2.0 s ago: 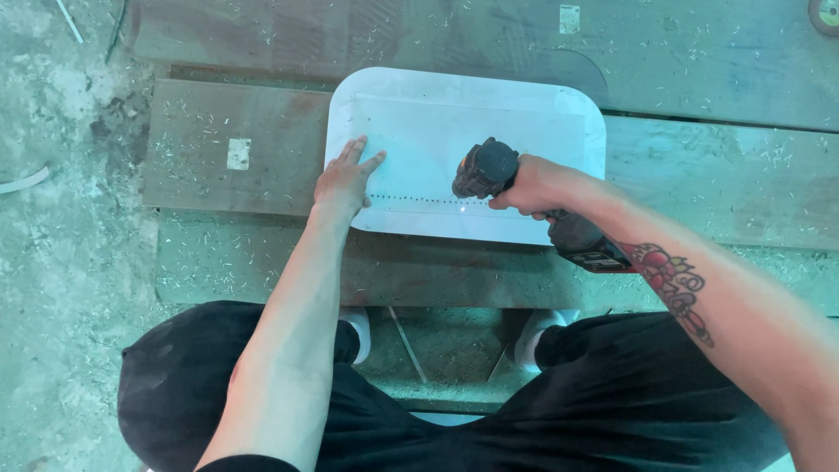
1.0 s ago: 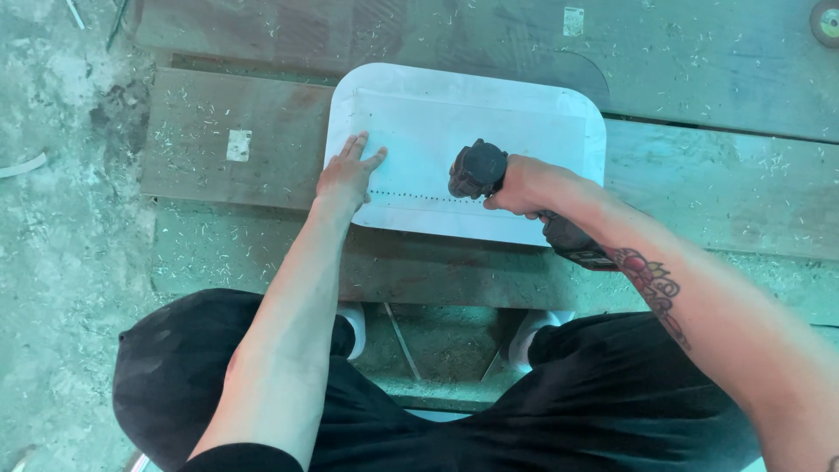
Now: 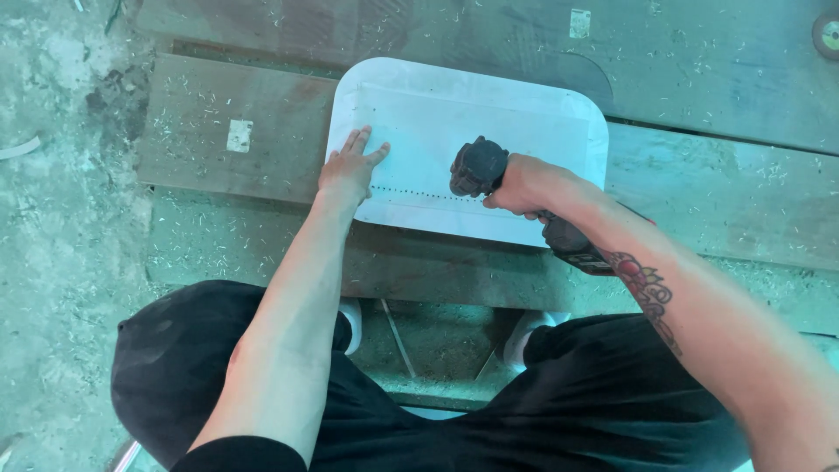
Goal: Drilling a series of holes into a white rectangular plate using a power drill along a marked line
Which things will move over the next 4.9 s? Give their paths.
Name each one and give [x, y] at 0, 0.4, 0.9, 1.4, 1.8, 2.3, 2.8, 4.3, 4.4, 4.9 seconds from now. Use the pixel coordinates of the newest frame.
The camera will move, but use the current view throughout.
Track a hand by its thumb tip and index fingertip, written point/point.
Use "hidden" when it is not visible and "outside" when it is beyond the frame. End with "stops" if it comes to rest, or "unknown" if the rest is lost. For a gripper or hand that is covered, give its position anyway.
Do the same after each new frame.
left hand: [363, 193]/[384, 147] [361, 197]/[383, 150] [364, 196]/[385, 150] [362, 198]/[384, 151] [359, 197]/[383, 150] [409, 201]/[421, 185] [427, 208]/[423, 183] stops

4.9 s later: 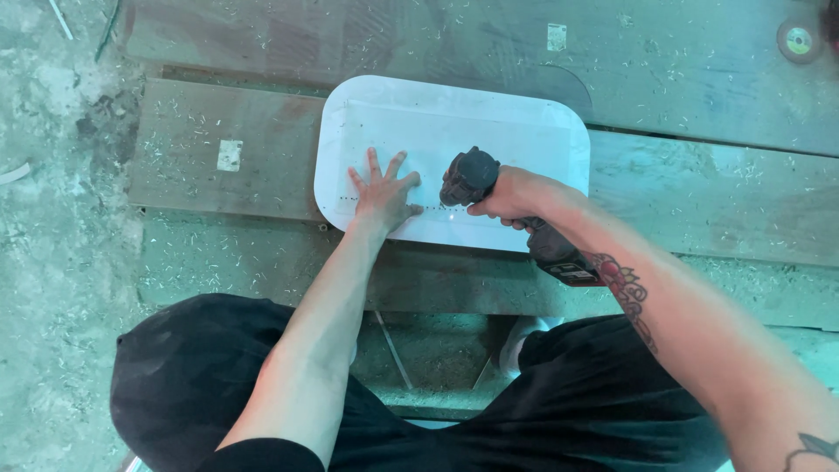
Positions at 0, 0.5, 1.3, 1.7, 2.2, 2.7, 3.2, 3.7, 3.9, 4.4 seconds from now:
dark gray cordless power drill: [511, 207] [515, 213] [738, 150] [794, 177] [658, 188] [571, 176] [677, 152] [539, 203] [507, 204] [508, 209]
left hand: [418, 211]/[415, 188] [418, 212]/[419, 184] [442, 238]/[419, 242] [541, 241]/[532, 216] [441, 217]/[448, 191] [481, 243]/[473, 208] [389, 198]/[368, 160] [383, 198]/[403, 163] [391, 193]/[404, 172] [404, 196]/[407, 169]
right hand: [471, 208]/[491, 217] [474, 206]/[493, 216] [694, 103]/[680, 109] [731, 130]/[743, 148] [601, 166]/[606, 167] [530, 147]/[536, 148] [643, 130]/[646, 136] [495, 193]/[507, 197] [465, 199]/[478, 203] [472, 204]/[486, 210]

